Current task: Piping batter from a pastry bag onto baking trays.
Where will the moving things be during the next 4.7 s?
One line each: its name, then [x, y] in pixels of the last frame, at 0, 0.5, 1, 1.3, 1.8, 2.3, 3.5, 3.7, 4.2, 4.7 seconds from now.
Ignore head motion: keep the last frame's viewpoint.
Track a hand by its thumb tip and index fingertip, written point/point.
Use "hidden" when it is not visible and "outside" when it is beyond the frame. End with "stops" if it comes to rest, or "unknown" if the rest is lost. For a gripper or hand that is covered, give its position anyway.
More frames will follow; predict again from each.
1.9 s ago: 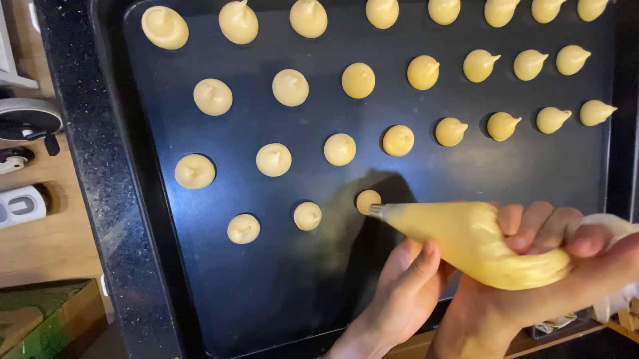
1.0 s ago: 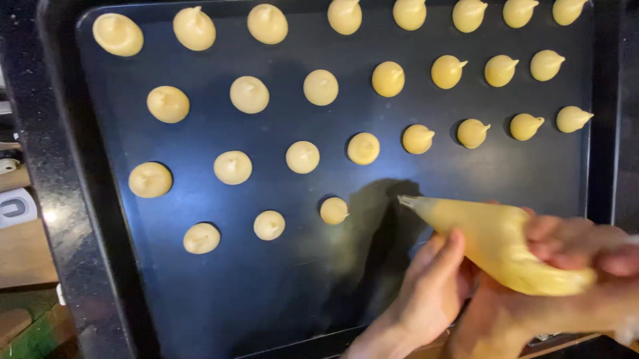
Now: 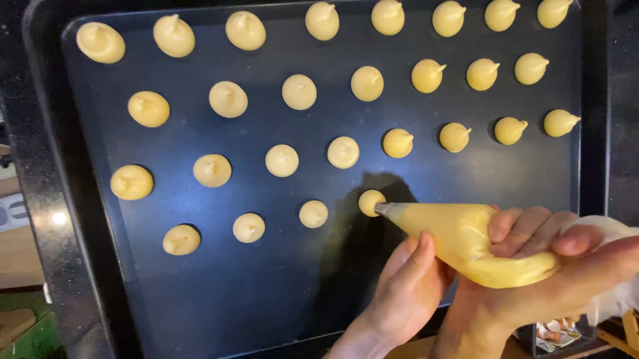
pastry bag of yellow batter: [471, 241] [470, 222] [530, 257] [485, 240] [489, 239] [497, 230] [512, 237] [513, 239] [525, 227] [574, 258]
left hand: [426, 237]/[470, 217] [445, 251]/[458, 205] [474, 273]/[503, 214] [433, 228]/[485, 212] [434, 232]/[483, 210] [448, 250]/[475, 204] [474, 228]/[520, 213] [478, 230]/[524, 211] [480, 242]/[498, 202] [525, 269]/[545, 213]
right hand: outside/[550, 264] [632, 232]/[546, 232] outside/[583, 274] outside/[564, 268] outside/[570, 268] outside/[585, 241] outside/[607, 260] outside/[609, 261] outside/[615, 232] outside

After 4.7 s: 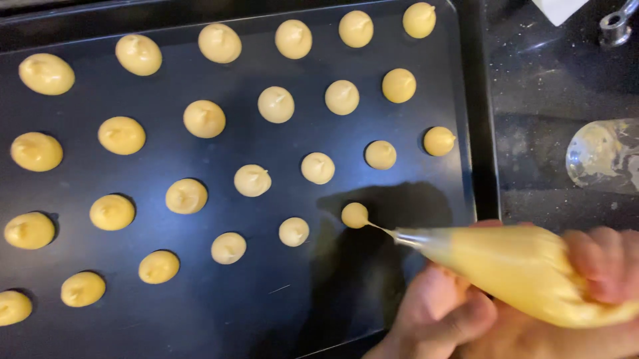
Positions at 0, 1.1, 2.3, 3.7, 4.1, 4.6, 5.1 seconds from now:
pastry bag of yellow batter: [534, 271] [501, 250] outside outside outside outside [88, 329]
left hand: [473, 297]/[501, 230] [461, 243]/[504, 224] outside/[504, 316] outside/[6, 327] outside/[8, 314] outside [22, 336]/[113, 299]
right hand: outside/[632, 291] outside/[598, 269] outside outside/[15, 354] outside outside outside/[163, 334]

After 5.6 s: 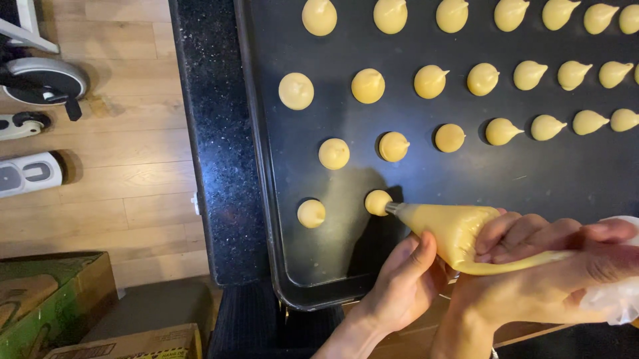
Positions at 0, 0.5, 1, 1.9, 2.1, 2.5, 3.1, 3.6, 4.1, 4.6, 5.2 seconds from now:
pastry bag of yellow batter: [466, 236] [478, 219] outside hidden hidden outside outside outside [631, 197] outside outside
left hand: [426, 235]/[469, 220] [436, 254]/[461, 203] outside/[485, 321] unknown
right hand: [624, 269]/[575, 234] outside/[578, 205] outside unknown

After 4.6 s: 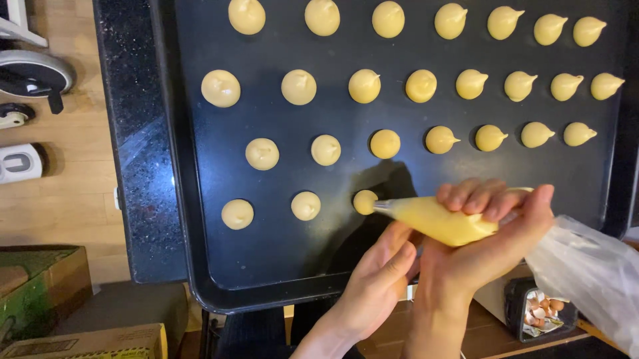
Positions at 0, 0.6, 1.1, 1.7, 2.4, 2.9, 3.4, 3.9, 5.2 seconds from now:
pastry bag of yellow batter: [457, 221] [523, 243] [489, 222] [486, 221] [518, 231] [509, 225] [508, 222] [517, 216] [521, 220]
left hand: [409, 246]/[425, 206] [452, 261]/[471, 227] [440, 225]/[468, 217] [441, 228]/[464, 213] [480, 255]/[487, 216] [461, 227]/[489, 219] [464, 226]/[495, 221] [470, 227]/[486, 205] [479, 229]/[506, 222]
right hand: [552, 199]/[492, 227] outside/[558, 263] [608, 211]/[524, 231] [605, 197]/[524, 225] outside/[564, 247] outside/[550, 237] outside/[555, 238] outside/[568, 220] outside/[575, 231]

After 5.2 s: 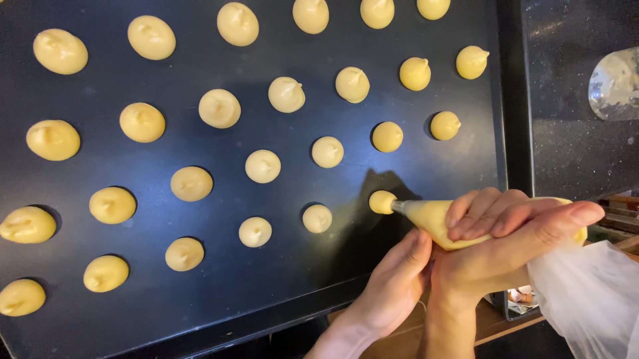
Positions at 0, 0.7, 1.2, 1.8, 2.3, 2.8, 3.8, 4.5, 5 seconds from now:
pastry bag of yellow batter: [455, 225] [462, 218] [514, 243] [480, 226] [482, 228] [489, 218] [502, 219] [508, 227] [521, 219]
left hand: [418, 236]/[449, 222] [429, 247]/[448, 210] [470, 270]/[490, 226] [459, 251]/[478, 223] [459, 255]/[479, 229] [460, 261]/[474, 225] [492, 262]/[504, 228] [497, 277]/[508, 232] [491, 281]/[492, 228]
right hand: [599, 222]/[506, 236] [609, 204]/[514, 221] outside/[581, 253] [632, 234]/[554, 214] [637, 228]/[553, 218] outside/[543, 220] outside/[564, 213] outside/[569, 223] outside/[588, 203]

